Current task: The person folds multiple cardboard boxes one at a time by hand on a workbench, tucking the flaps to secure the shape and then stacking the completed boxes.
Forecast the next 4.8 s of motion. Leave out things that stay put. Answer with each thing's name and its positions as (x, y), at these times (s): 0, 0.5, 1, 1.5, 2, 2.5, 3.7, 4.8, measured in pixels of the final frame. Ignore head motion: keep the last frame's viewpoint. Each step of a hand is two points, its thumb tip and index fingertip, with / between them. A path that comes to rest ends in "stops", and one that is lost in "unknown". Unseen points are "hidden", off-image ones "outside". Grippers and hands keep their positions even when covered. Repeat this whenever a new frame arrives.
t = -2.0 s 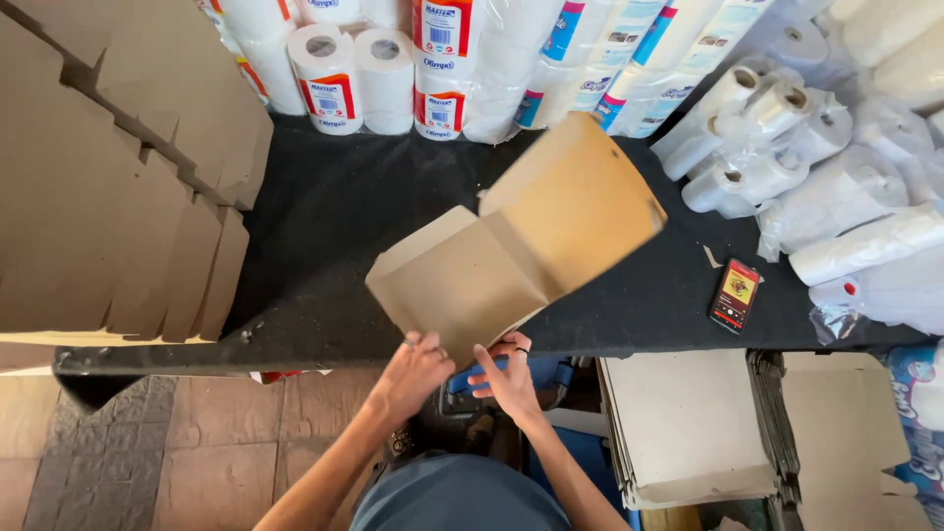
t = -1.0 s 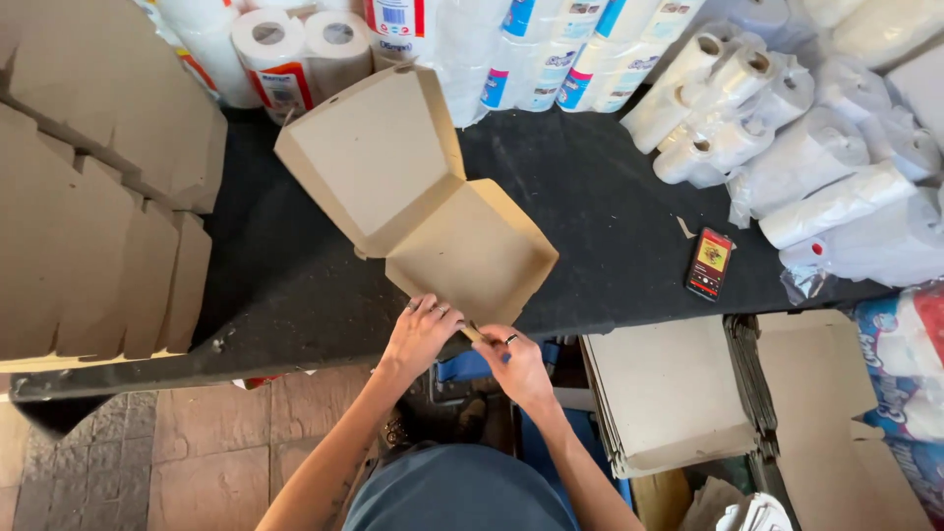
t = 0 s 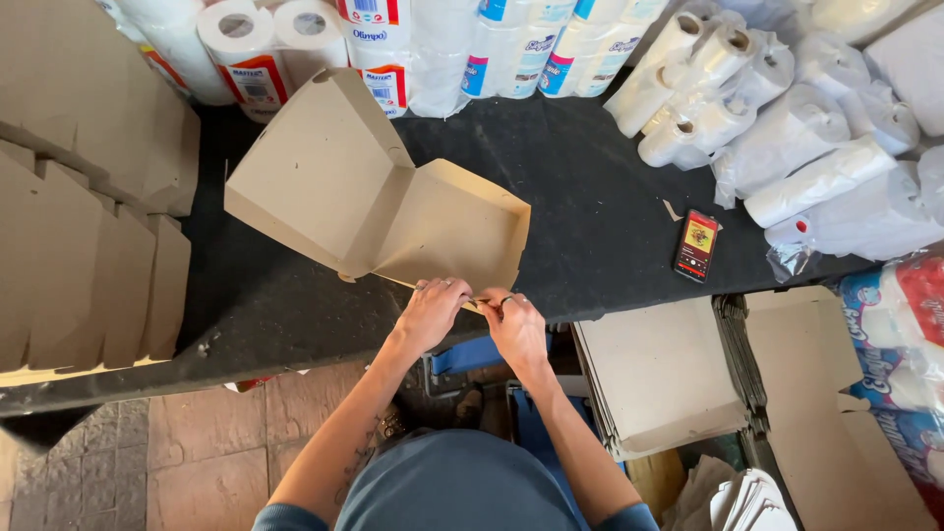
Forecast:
brown cardboard pizza box: (388, 211) (389, 210) (385, 210) (384, 209) (386, 209) (382, 208) (418, 227) (399, 204)
left hand: (465, 299)/(463, 300) (473, 297)/(467, 296) (470, 297)/(467, 296) (467, 296)/(467, 298) (465, 296)/(469, 301) (462, 301)/(467, 289) (402, 301)/(402, 298) (356, 346)/(358, 344)
right hand: (484, 310)/(489, 305) (482, 313)/(483, 285) (484, 312)/(483, 282) (482, 308)/(481, 274) (476, 307)/(484, 290) (483, 306)/(485, 274) (434, 300)/(438, 298) (447, 285)/(446, 239)

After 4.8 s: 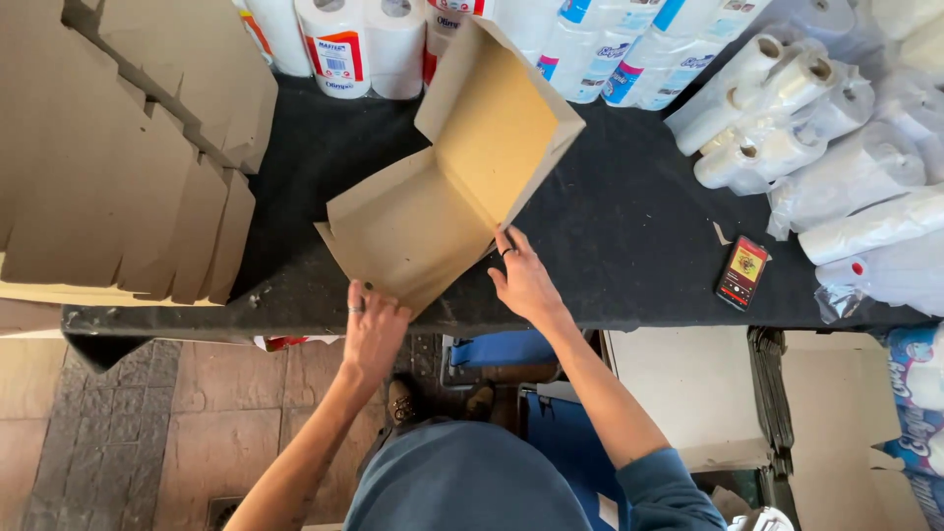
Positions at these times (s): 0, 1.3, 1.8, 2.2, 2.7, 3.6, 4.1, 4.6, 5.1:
brown cardboard pizza box: (457, 189) (459, 186) (457, 182) (454, 180) (452, 185) (455, 188) (459, 240) (468, 239) (468, 239)
left hand: (396, 320)/(398, 318) (479, 298)/(481, 292) (415, 301)/(407, 300) (403, 305)/(409, 301) (414, 299)/(412, 298) (409, 289)/(395, 278) (408, 306)/(396, 287) (388, 254)/(404, 269) (418, 274)/(395, 279)
right hand: (492, 274)/(498, 229) (496, 301)/(502, 305) (529, 287)/(528, 282) (523, 283)/(522, 278) (439, 298)/(444, 301) (524, 289)/(542, 269) (528, 289)/(535, 277) (549, 258)/(546, 267) (542, 268)/(541, 274)

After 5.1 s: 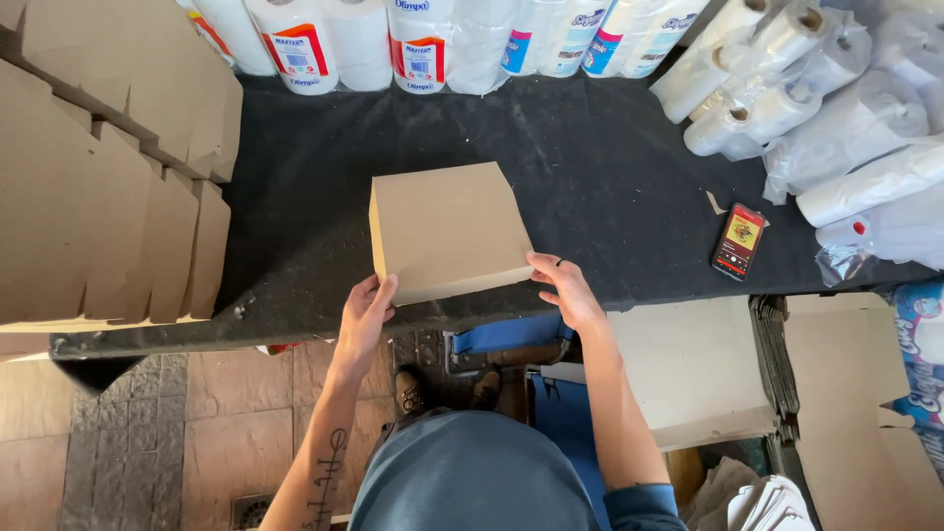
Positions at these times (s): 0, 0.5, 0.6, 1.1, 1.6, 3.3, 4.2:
brown cardboard pizza box: (448, 232) (444, 238) (445, 238) (455, 268) (448, 305) outside outside
left hand: (397, 273)/(378, 278) (403, 289)/(384, 287) (404, 291)/(387, 285) (389, 341)/(376, 290) (367, 305)/(372, 270) outside outside
right hand: (526, 255)/(528, 260) (514, 271)/(522, 267) (510, 270)/(517, 265) (505, 320)/(507, 273) (504, 292)/(516, 258) (470, 317)/(484, 287) (479, 313)/(490, 289)

